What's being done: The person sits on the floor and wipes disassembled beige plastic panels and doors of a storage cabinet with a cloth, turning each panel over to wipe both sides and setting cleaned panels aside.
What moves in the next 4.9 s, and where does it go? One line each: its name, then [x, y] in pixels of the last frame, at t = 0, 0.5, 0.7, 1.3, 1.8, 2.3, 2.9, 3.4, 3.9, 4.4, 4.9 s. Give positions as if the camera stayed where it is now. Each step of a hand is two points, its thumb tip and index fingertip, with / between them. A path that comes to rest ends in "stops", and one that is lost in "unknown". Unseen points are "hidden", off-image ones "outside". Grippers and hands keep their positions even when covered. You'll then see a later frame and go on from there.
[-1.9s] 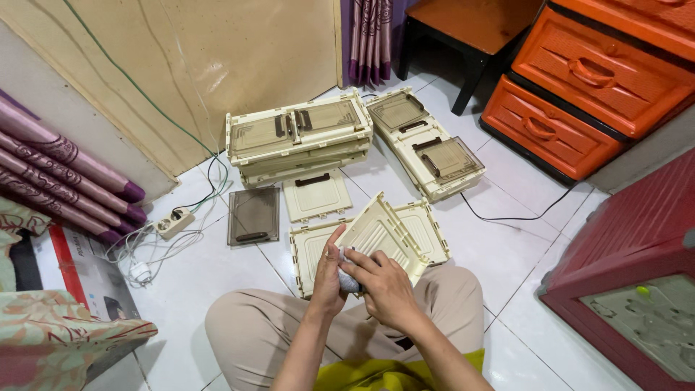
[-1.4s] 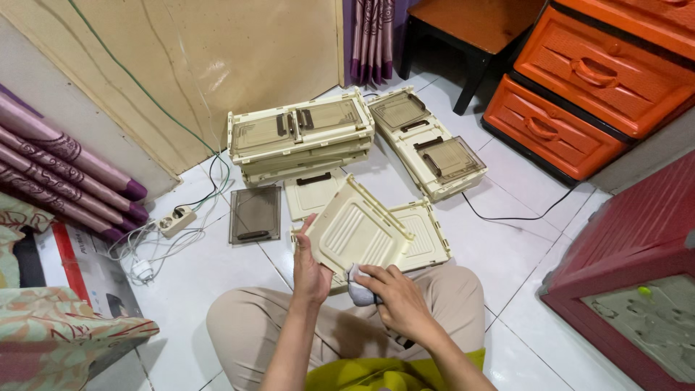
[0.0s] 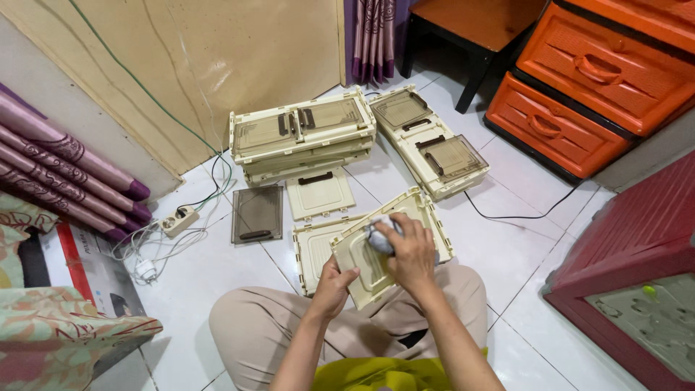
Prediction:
blue and white checked cloth: [381, 236] [354, 268] [370, 253] [355, 262] [367, 250] [396, 224] [390, 225] [411, 231] [356, 254] [372, 233] [355, 259]
small beige door with brown handle: [386, 248] [396, 241] [392, 244] [389, 242] [392, 252] [375, 262] [370, 260] [391, 270] [369, 261] [376, 273] [376, 257]
left hand: [357, 270]/[358, 248] [359, 280]/[360, 252] [365, 280]/[365, 253] [360, 281]/[361, 251] [366, 279]/[359, 241] [362, 285]/[357, 243] [363, 282]/[355, 245] [373, 285]/[364, 247] [357, 273]/[345, 224] [364, 276]/[350, 234] [359, 275]/[362, 250]
right hand: [392, 248]/[379, 225] [363, 277]/[351, 254] [378, 262]/[368, 240] [368, 273]/[355, 248] [380, 269]/[366, 239] [402, 244]/[400, 207] [397, 245]/[393, 208] [415, 236]/[405, 202] [370, 273]/[355, 242] [382, 246]/[368, 219] [360, 268]/[352, 244]

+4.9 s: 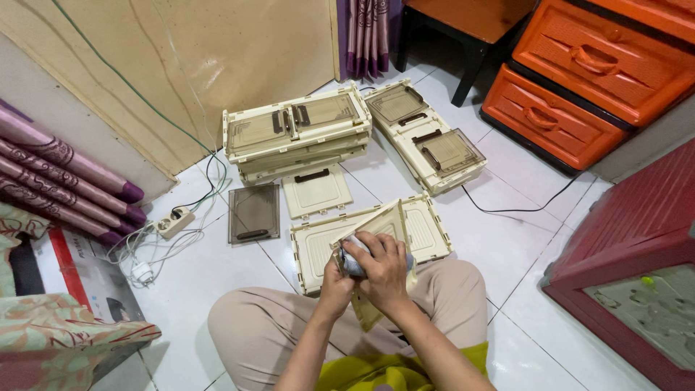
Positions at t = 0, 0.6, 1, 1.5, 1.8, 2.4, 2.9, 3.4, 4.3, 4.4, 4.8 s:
blue and white checked cloth: [353, 258] [353, 260] [385, 231] [392, 233] [369, 245] [382, 238] [400, 230] [387, 258] [377, 285] [372, 279] [372, 256]
small beige door with brown handle: [375, 255] [372, 257] [370, 265] [388, 273] [386, 257] [363, 241] [379, 247] [353, 237] [369, 244] [378, 248] [382, 258]
left hand: [357, 274]/[360, 248] [358, 278]/[363, 254] [368, 277]/[364, 254] [374, 297]/[368, 244] [362, 286]/[360, 242] [350, 277]/[342, 242] [352, 283]/[351, 239] [334, 275]/[328, 237] [331, 254]/[339, 237] [340, 253]/[353, 243] [340, 258]/[354, 247]
right hand: [358, 267]/[349, 243] [367, 271]/[354, 240] [393, 246]/[385, 216] [400, 247]/[388, 225] [371, 257]/[361, 236] [393, 260]/[384, 226] [409, 251]/[400, 219] [401, 273]/[383, 247] [372, 289]/[354, 273] [370, 284]/[355, 266] [358, 258]/[347, 238]

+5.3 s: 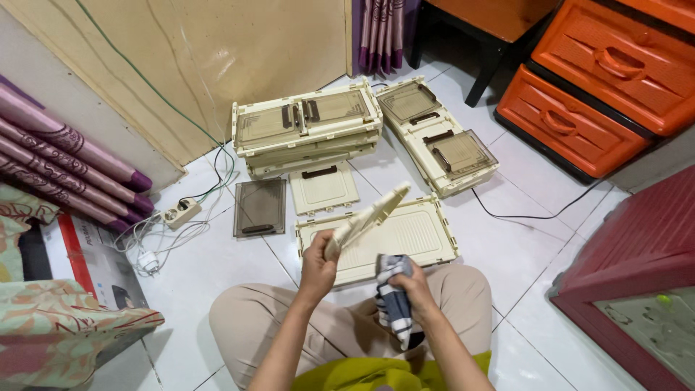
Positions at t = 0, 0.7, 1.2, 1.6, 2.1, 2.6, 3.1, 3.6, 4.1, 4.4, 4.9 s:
blue and white checked cloth: [394, 295] [410, 317] [404, 301] [444, 293] [443, 293] [439, 290] [436, 288] [428, 291] [427, 287] [428, 272] [403, 219]
small beige door with brown handle: [367, 220] [372, 256] [375, 234] [340, 194] [334, 184] stops
long beige ribbed panel: [377, 240] [377, 240] [377, 240] [377, 240] [377, 240] [377, 240] [377, 242] [377, 243] [378, 244] [378, 242] [416, 250]
left hand: [339, 248]/[342, 236] [350, 273]/[356, 278] [346, 258]/[345, 245] [323, 209]/[313, 194] [319, 190]/[309, 182] [318, 204]/[311, 193] [339, 242]/[328, 227] [341, 242]/[331, 223] [346, 234]/[334, 231] [347, 223]/[338, 217] [374, 217]/[365, 210]
right hand: [389, 276]/[387, 262] [415, 266]/[409, 265] [411, 258]/[407, 249] [461, 248]/[443, 247] [458, 252]/[437, 247] [453, 250]/[434, 246] [445, 246]/[429, 244] [421, 249]/[410, 250] [421, 241]/[407, 246] [445, 228]/[431, 233] [372, 221]/[400, 190]

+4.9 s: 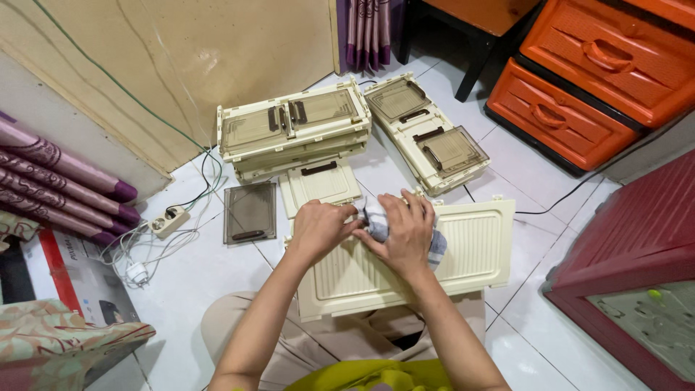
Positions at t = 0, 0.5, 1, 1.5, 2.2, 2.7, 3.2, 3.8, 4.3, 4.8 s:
blue and white checked cloth: [391, 226] [407, 254] [427, 244] [399, 246] [437, 251] [368, 259] [382, 235] [383, 252] [370, 273] [379, 251]
long beige ribbed panel: [404, 258] [400, 286] [415, 274] [413, 270] [407, 267] [403, 261] [405, 266] [401, 262] stops
left hand: [362, 224]/[353, 216] [368, 254]/[360, 241] [332, 249]/[339, 232] [334, 252]/[340, 235] [335, 247]/[344, 233] [314, 245]/[337, 239] [323, 256]/[338, 230] [314, 250]/[337, 227] [289, 239]/[332, 226] [326, 245]/[340, 232]
right hand: [359, 229]/[387, 197] [386, 241]/[406, 234] [416, 218]/[436, 218] [342, 230]/[362, 206] [422, 228]/[442, 215] [332, 273]/[325, 244] [350, 237]/[341, 209] [349, 254]/[341, 232] [332, 284]/[317, 264] [363, 226]/[362, 213]

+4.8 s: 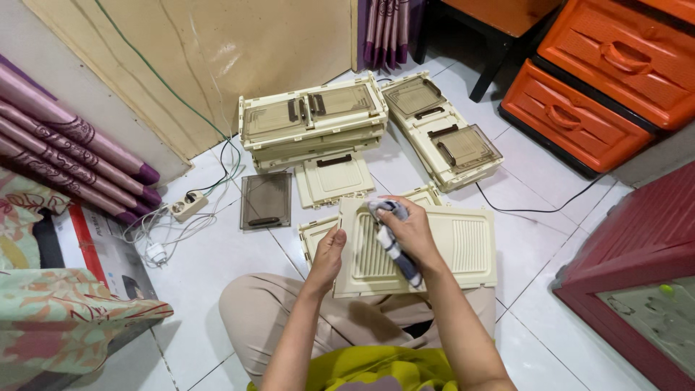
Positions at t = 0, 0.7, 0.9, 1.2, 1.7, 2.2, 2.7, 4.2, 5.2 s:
blue and white checked cloth: [394, 239] [381, 287] [379, 306] [408, 305] [413, 232] [407, 241] [447, 233] [400, 240] [436, 240]
left hand: [342, 231]/[355, 221] [349, 229]/[362, 223] [350, 230]/[356, 217] [343, 229]/[350, 215] [349, 257]/[352, 222] [352, 259]/[357, 227] [337, 258]/[345, 233] [345, 263]/[349, 253] [351, 266]/[362, 254]
right hand: [379, 213]/[378, 202] [360, 247]/[362, 243] [357, 270]/[360, 264] [375, 274]/[380, 265] [368, 227]/[366, 216] [361, 236]/[361, 219] [423, 233]/[417, 218] [348, 262]/[364, 225] [408, 252]/[427, 230]

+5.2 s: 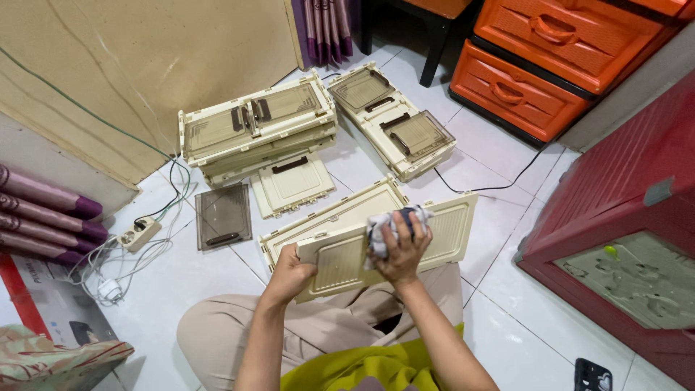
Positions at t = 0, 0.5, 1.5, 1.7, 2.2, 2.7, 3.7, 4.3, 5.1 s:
blue and white checked cloth: [393, 231] [400, 222] [441, 209] [436, 212] [417, 222] [421, 240] [443, 219] [467, 227] [362, 188]
long beige ribbed panel: [384, 245] [386, 245] [374, 253] [367, 254] [373, 261] [368, 266] [363, 273] [372, 273] [322, 227]
left hand: [314, 269]/[323, 256] [314, 272]/[326, 266] [308, 273]/[321, 256] [306, 268]/[315, 250] [359, 254]/[357, 216] [390, 261]/[376, 249] [397, 268]/[381, 259] [400, 269]/[387, 259] [301, 252]/[299, 229]
right hand: [368, 248]/[383, 223] [383, 210]/[389, 195] [432, 191]/[438, 183] [422, 190]/[431, 192] [390, 209]/[407, 208] [400, 246]/[417, 231] [430, 222]/[455, 208] [483, 220]/[477, 214] [365, 192]/[367, 174]

